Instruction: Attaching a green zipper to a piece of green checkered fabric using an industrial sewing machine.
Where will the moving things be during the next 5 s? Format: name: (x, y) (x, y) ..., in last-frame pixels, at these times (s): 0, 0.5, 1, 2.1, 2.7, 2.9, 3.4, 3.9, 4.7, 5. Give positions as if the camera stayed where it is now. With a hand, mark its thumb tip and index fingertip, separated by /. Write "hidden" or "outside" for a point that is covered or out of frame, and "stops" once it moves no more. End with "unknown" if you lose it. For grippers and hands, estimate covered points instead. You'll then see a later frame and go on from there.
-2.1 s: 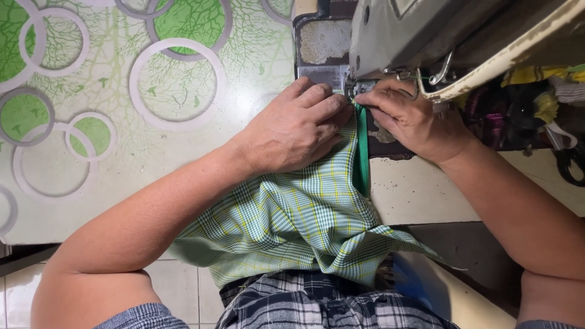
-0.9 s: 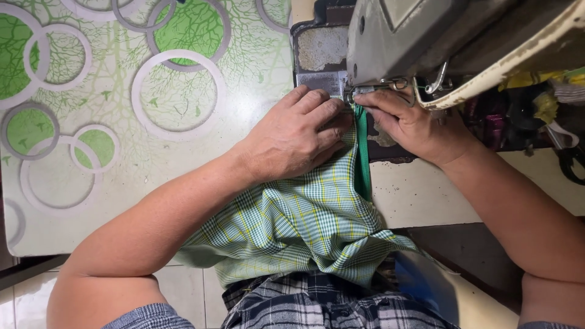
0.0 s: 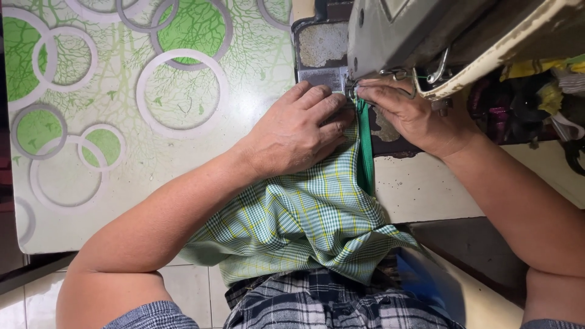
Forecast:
green checkered fabric: (296, 212) (296, 212) (297, 213) (301, 212) (300, 211) (309, 217) (290, 219) (270, 224) (234, 237) (251, 234)
green zipper: (366, 143) (365, 142) (366, 142) (364, 138) (361, 135) (369, 119) (369, 125) (369, 125) (358, 145) (357, 146)
left hand: (350, 133)/(348, 118) (350, 134)/(350, 115) (350, 132)/(350, 116) (352, 131)/(352, 111) (347, 136)/(353, 109) (310, 178)/(308, 146) (148, 284)/(130, 266) (126, 275)/(127, 255) (356, 211)/(341, 200) (341, 198)/(332, 195)
right hand: (375, 109)/(359, 90) (372, 107)/(360, 89) (373, 109)/(360, 89) (376, 107)/(359, 97) (368, 106)/(355, 96) (379, 128)/(372, 126) (367, 227)/(397, 212) (372, 225)/(377, 214) (338, 241)/(327, 249) (334, 254)/(316, 241)

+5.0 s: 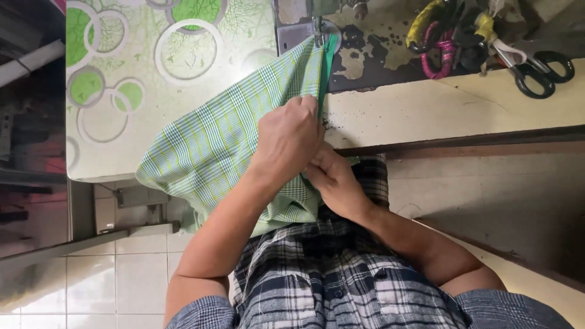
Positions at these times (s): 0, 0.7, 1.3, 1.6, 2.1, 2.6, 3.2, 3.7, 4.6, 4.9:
green checkered fabric: (238, 144) (238, 145) (237, 140) (239, 138) (242, 133) (238, 134) (238, 131) (237, 130) (240, 123) (240, 120)
green zipper: (326, 78) (329, 88) (329, 96) (330, 95) (330, 92) (330, 90) (330, 89) (330, 89) (331, 84) (329, 82)
left hand: (314, 122)/(306, 119) (318, 133)/(315, 127) (311, 134)/(316, 126) (315, 130)/(318, 128) (328, 127)/(324, 122) (349, 158)/(319, 133) (336, 157)/(323, 119) (336, 155)/(324, 117) (335, 147)/(326, 106) (334, 144)/(325, 103)
right hand: (305, 161)/(289, 148) (330, 132)/(325, 125) (323, 62)/(319, 60) (321, 61)/(321, 59) (320, 60)/(322, 59) (335, 58)/(318, 57) (344, 63)/(321, 57) (348, 60)/(321, 56) (351, 59)/(322, 48) (349, 59)/(321, 45)

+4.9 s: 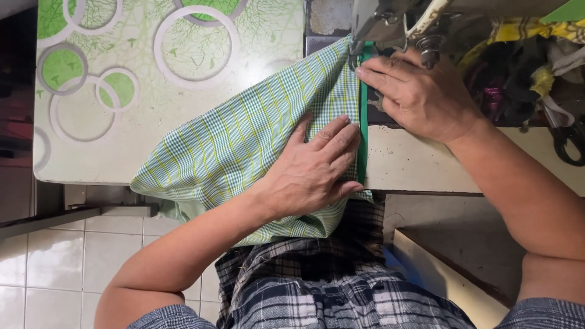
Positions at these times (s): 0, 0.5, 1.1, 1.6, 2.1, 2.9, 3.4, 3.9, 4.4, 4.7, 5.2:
green checkered fabric: (256, 143) (259, 138) (261, 132) (263, 136) (272, 149) (235, 147) (200, 123) (220, 143) (226, 149) (242, 197) (246, 180)
green zipper: (363, 114) (365, 112) (365, 104) (365, 100) (362, 105) (356, 100) (365, 95) (364, 108) stops
left hand: (362, 190)/(358, 141) (363, 181)/(359, 134) (365, 163)/(357, 122) (360, 143)/(360, 104) (141, 211)/(126, 203) (68, 235)/(71, 220) unknown
right hand: (387, 89)/(360, 71) (385, 96)/(361, 78) (383, 104)/(361, 89) (383, 101)/(360, 75) (383, 97)/(357, 79) (379, 119)/(352, 109) (382, 125)/(358, 108) (384, 166)/(373, 153) (334, 256)/(332, 252) (262, 299)/(251, 284) (291, 254)/(284, 234)

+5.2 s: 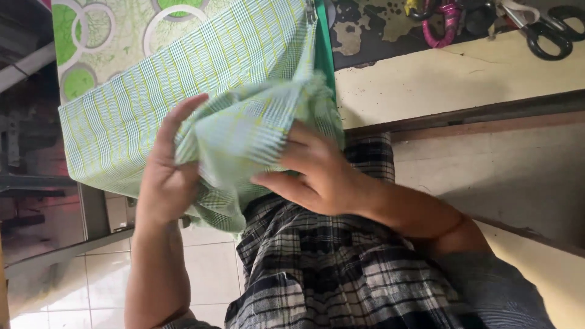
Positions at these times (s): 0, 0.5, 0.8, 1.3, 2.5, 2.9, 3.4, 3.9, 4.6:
green checkered fabric: (212, 114) (229, 103) (224, 102) (182, 96) (208, 98) (218, 99) (220, 97) (217, 99) (219, 111)
left hand: (211, 151)/(202, 101) (154, 1)/(153, 18) (198, 16)/(189, 1) (283, 113)/(259, 104) (315, 99)/(299, 106) (330, 104)/(318, 112) (310, 139)/(325, 121) (308, 143)/(322, 125) (205, 198)/(210, 190)
right hand: (260, 169)/(251, 154) (302, 149)/(312, 125) (265, 169)/(270, 156) (241, 160)/(243, 146) (300, 176)/(296, 135) (319, 180)/(304, 150) (355, 155)/(355, 142) (330, 110)/(325, 95) (347, 129)/(344, 133)

